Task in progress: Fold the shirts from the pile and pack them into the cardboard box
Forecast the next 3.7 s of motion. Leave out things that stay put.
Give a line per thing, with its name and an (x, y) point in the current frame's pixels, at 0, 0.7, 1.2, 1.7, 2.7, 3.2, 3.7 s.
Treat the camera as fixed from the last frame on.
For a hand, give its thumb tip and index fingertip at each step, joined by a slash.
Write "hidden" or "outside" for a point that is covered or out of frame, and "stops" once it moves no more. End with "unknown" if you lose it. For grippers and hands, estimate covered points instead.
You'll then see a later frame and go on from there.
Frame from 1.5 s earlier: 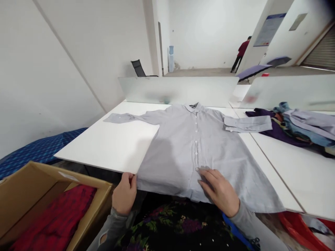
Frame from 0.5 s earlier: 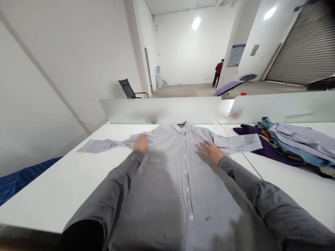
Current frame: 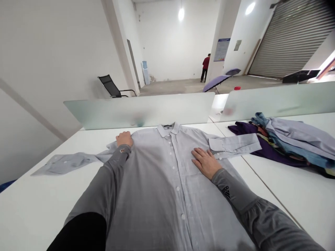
plain gray button-up shirt: (175, 178) (173, 173) (173, 173) (173, 172) (176, 184) (178, 188) (178, 188)
left hand: (130, 137)/(131, 137) (150, 139)/(148, 133) (150, 138)/(148, 133) (149, 138)/(146, 133) (167, 137)/(167, 138) (175, 143)/(172, 137) (182, 195)/(175, 194)
right hand: (193, 159)/(191, 152) (188, 135)/(188, 131) (173, 133)/(169, 130) (173, 134)/(170, 128) (175, 169)/(174, 157) stops

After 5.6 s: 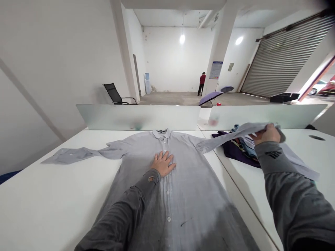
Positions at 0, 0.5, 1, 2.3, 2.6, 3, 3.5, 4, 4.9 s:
plain gray button-up shirt: hidden (164, 177) (165, 175) (165, 173) (164, 172) (165, 171) (165, 171) (168, 174) (168, 171)
left hand: (175, 165)/(173, 156) (176, 163)/(173, 156) (166, 160)/(166, 159) (92, 146)/(86, 146) (93, 130)/(90, 124) (147, 154)/(148, 153) (139, 155)/(132, 145) (134, 152)/(134, 147) (135, 141)/(137, 140)

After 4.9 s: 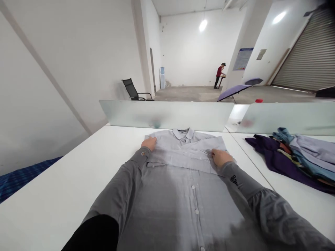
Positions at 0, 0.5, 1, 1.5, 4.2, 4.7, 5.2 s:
plain gray button-up shirt: (189, 178) (188, 180) (189, 185) (189, 185) (187, 155) (186, 158) (183, 197)
left hand: (155, 142)/(156, 141) (149, 141)/(149, 139) (160, 150)/(158, 145) outside (142, 138)/(142, 141) (152, 181)/(163, 171) outside/(146, 228)
right hand: (213, 155)/(211, 155) (218, 148)/(218, 145) (200, 157)/(201, 151) outside (234, 142)/(238, 140) (230, 186)/(215, 170) outside/(246, 233)

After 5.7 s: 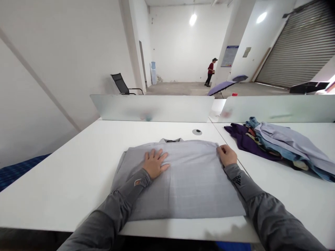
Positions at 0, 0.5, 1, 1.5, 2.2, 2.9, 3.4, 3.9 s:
plain gray button-up shirt: (175, 178) (173, 178) (148, 185) (128, 182) (155, 182) (154, 187) (155, 184) (49, 242)
left hand: (170, 165)/(168, 154) (167, 161)/(165, 152) (176, 205)/(178, 188) (139, 198)/(146, 202) (135, 187)/(136, 189) (130, 202)/(131, 211) (128, 194)/(117, 196) outside
right hand: (216, 147)/(218, 149) (216, 175)/(213, 175) (174, 159)/(170, 150) (129, 169)/(127, 163) (186, 177)/(185, 164) (168, 156)/(167, 148) (185, 156)/(188, 147) (121, 188)/(122, 174)

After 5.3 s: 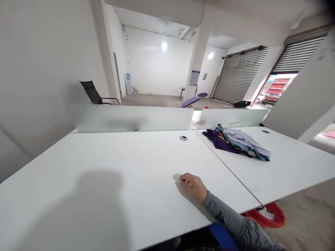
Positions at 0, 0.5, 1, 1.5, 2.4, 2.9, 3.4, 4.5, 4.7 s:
lavender striped shirt: (245, 141) (255, 137) (245, 126) (216, 156) (246, 176) (207, 161) (169, 165) (182, 175) (185, 177)
right hand: (184, 181)/(180, 182) (246, 137)/(245, 138) (220, 133)/(215, 133) (200, 182)/(195, 170) (188, 195)/(180, 177) (242, 120)/(241, 113) (215, 93)/(214, 85) (220, 148)/(219, 150) (218, 154)/(215, 147)

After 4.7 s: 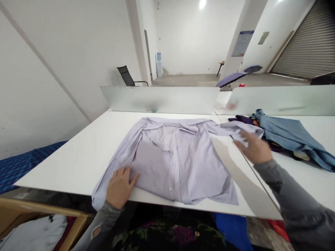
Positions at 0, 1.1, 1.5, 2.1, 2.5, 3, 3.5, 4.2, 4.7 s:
left hand: (135, 173)/(133, 172) (126, 156)/(128, 167) (152, 136)/(151, 132) (167, 112)/(165, 111) (135, 146)/(134, 139) (102, 116)/(100, 114) (166, 209)/(164, 195) (152, 196)/(153, 184) (127, 175)/(129, 171)
right hand: (234, 145)/(234, 137) (218, 161)/(217, 169) (194, 136)/(196, 133) (187, 113)/(189, 111) (201, 147)/(199, 145) (173, 184)/(161, 180) (191, 196)/(187, 182) (219, 189)/(217, 178) (243, 200)/(241, 194)

